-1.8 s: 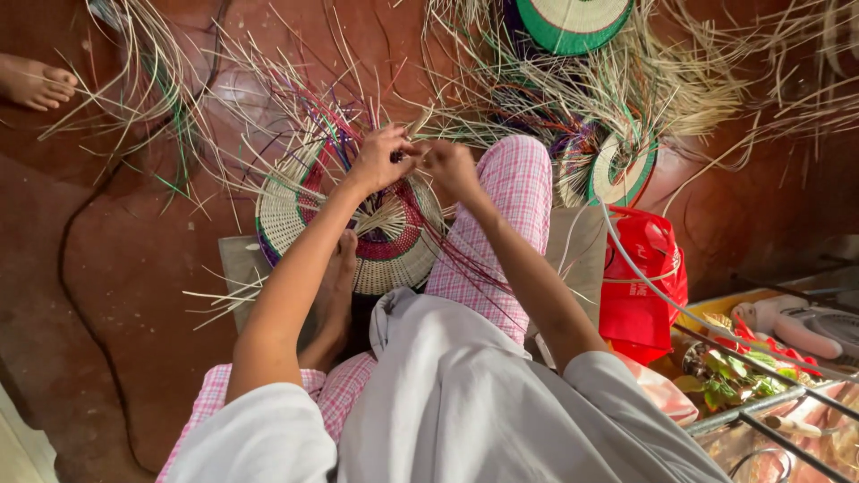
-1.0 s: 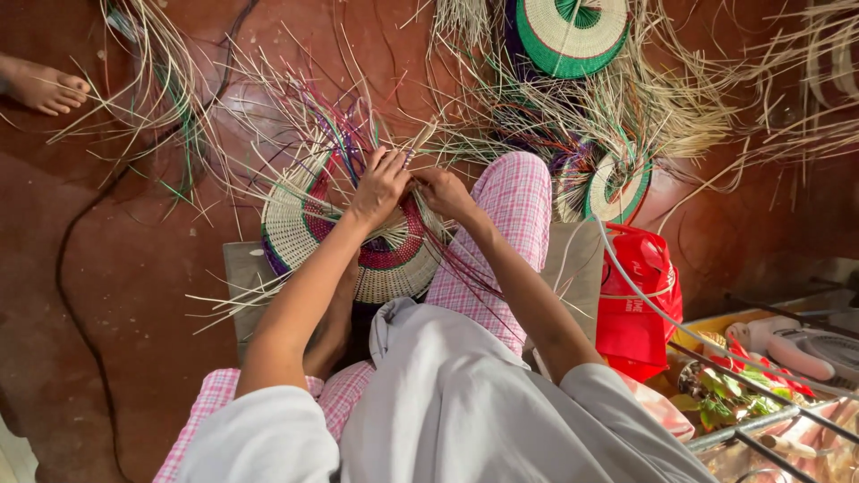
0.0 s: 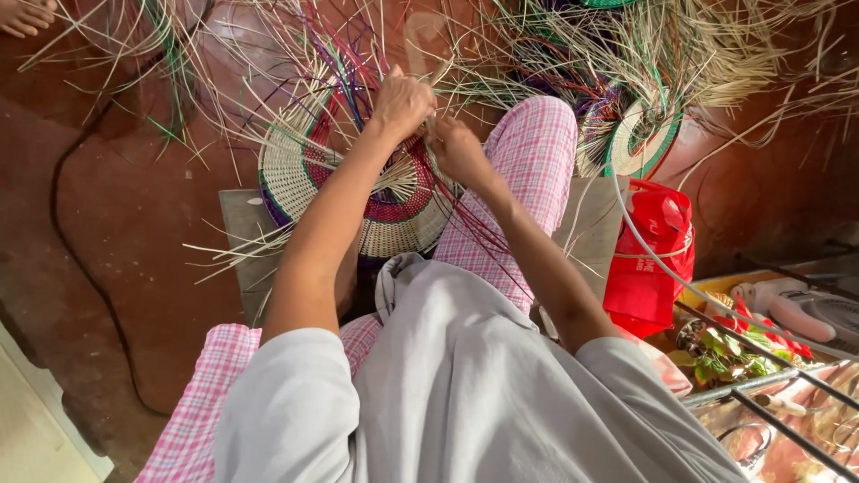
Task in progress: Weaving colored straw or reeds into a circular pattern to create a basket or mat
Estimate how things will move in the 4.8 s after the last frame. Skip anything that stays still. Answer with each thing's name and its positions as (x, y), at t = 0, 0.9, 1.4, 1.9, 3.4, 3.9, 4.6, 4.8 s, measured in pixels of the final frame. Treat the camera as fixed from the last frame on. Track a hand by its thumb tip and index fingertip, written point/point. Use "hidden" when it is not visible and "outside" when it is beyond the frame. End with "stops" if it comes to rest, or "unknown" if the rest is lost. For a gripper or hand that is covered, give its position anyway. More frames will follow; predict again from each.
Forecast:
left hand: (428, 90)/(424, 110) (427, 123)/(426, 114) (427, 102)/(430, 95) (426, 132)/(418, 131) (355, 217)/(352, 216) (346, 219)/(345, 215) (329, 231)/(326, 223) (395, 140)/(374, 136)
right hand: (437, 131)/(430, 138) (465, 63)/(458, 74) (437, 137)/(425, 132) (435, 133)/(427, 133) (418, 132)/(419, 126) (385, 191)/(364, 178) (387, 190)/(373, 185) (411, 170)/(406, 164)

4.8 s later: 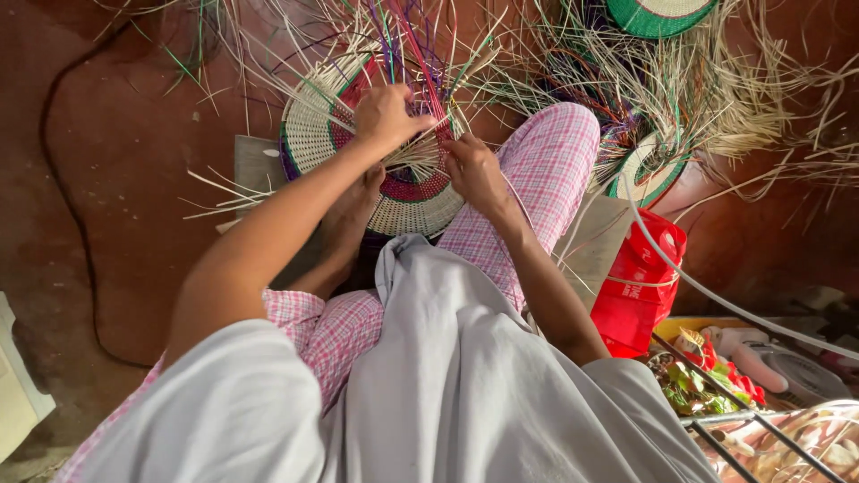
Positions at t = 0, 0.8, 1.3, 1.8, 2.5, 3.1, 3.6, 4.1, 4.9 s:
left hand: (430, 122)/(410, 114) (431, 122)/(413, 125) (355, 34)/(363, 41) (369, 43)/(372, 57) (430, 131)/(423, 115) (430, 128)/(430, 126) (433, 136)/(431, 114) (436, 125)/(427, 136) (439, 118)/(437, 124)
right hand: (443, 154)/(439, 148) (443, 151)/(439, 144) (430, 163)/(428, 153) (447, 146)/(442, 138) (436, 120)/(428, 123) (428, 131)/(432, 128) (439, 138)/(447, 138) (432, 123)/(437, 125) (443, 116)/(445, 123)

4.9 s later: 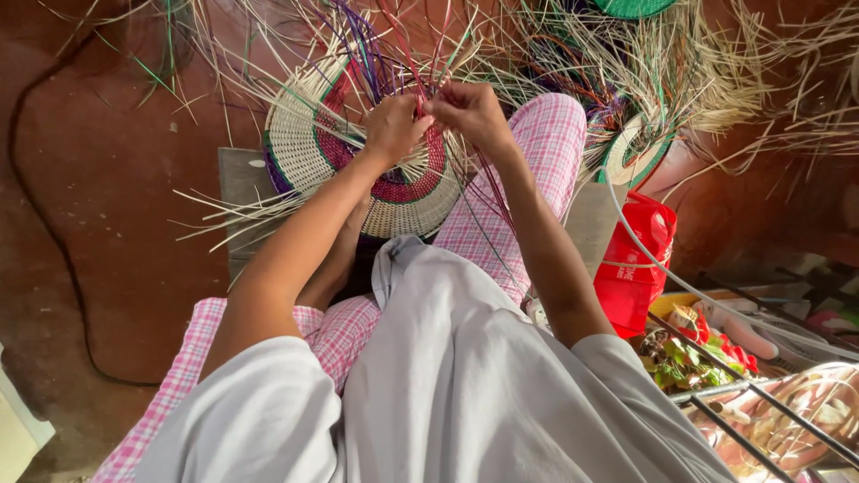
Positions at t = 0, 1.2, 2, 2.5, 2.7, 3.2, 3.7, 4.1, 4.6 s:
right hand: (434, 113)/(436, 120) (440, 126)/(446, 121) (453, 120)/(461, 136) (445, 102)/(434, 79) (443, 102)/(445, 82) (432, 139)/(442, 129) (438, 111)/(448, 117) (436, 112)/(443, 114) (449, 94)/(453, 97)

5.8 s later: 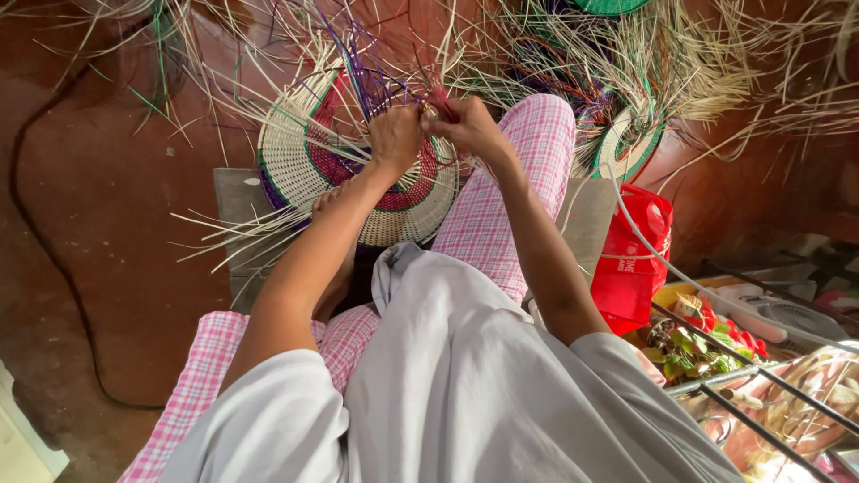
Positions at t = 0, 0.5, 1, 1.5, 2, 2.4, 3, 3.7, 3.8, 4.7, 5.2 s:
left hand: (430, 119)/(420, 129) (435, 122)/(417, 134) (430, 111)/(419, 111) (373, 53)/(385, 51) (359, 32)/outside (430, 164)/(436, 109) (430, 160)/(437, 112) stops
right hand: (425, 125)/(441, 134) (429, 109)/(437, 114) (436, 109)/(440, 116) (446, 150)/(453, 150) (454, 145)/(456, 147) (552, 151)/(545, 173) (557, 193)/(568, 233) (558, 118)/(572, 108) (556, 124)/(567, 121) (551, 117)/(574, 113) (552, 126)/(561, 120)

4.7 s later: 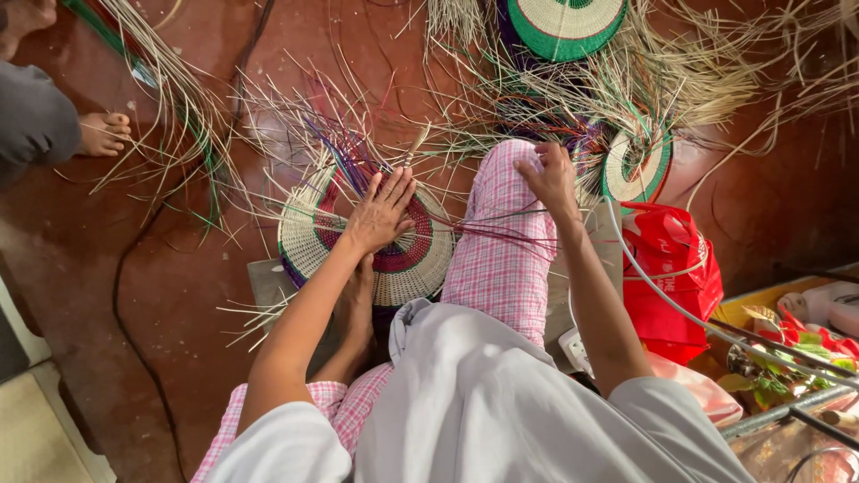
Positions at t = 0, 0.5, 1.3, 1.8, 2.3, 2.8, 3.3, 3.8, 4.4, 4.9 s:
left hand: (417, 223)/(416, 181) (416, 223)/(417, 182) (406, 205)/(413, 187) (418, 175)/(413, 183) (421, 168)/(419, 167) (403, 183)/(399, 185) (414, 189)/(401, 191) (412, 169)/(410, 175) (403, 186)/(402, 190) (418, 184)/(416, 172)
right hand: (515, 164)/(537, 156) (521, 171)/(528, 164) (414, 178)/(409, 178) (482, 94)/(471, 100) (420, 189)/(418, 195) (412, 176)/(409, 182) (418, 182)/(411, 178) (447, 152)/(437, 153) (411, 177)/(412, 185) (445, 124)/(434, 131)

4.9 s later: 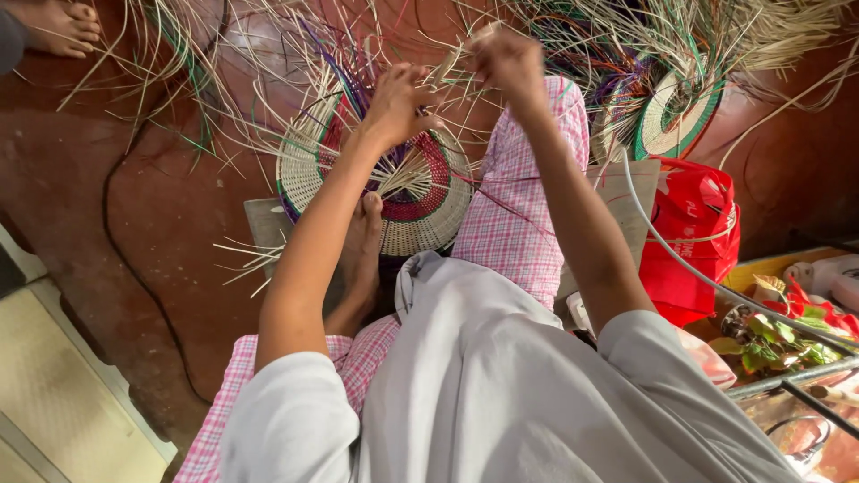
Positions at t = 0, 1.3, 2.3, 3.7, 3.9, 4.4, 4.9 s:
round woven straw basket with loose colored strands: (374, 177) (375, 176) (372, 178) (357, 191) (362, 187) (370, 182) (362, 188)
left hand: (440, 120)/(439, 105) (434, 109)/(424, 110) (382, 199)/(377, 199) (374, 147)/(355, 150) (389, 135)/(372, 144) (388, 152)/(385, 152) (436, 180)/(402, 162)
right hand: (483, 47)/(468, 55) (435, 134)/(430, 123) (426, 129)/(424, 120) (416, 118)/(414, 116) (419, 139)/(419, 139) (426, 138)/(429, 136) (412, 146)/(414, 141)

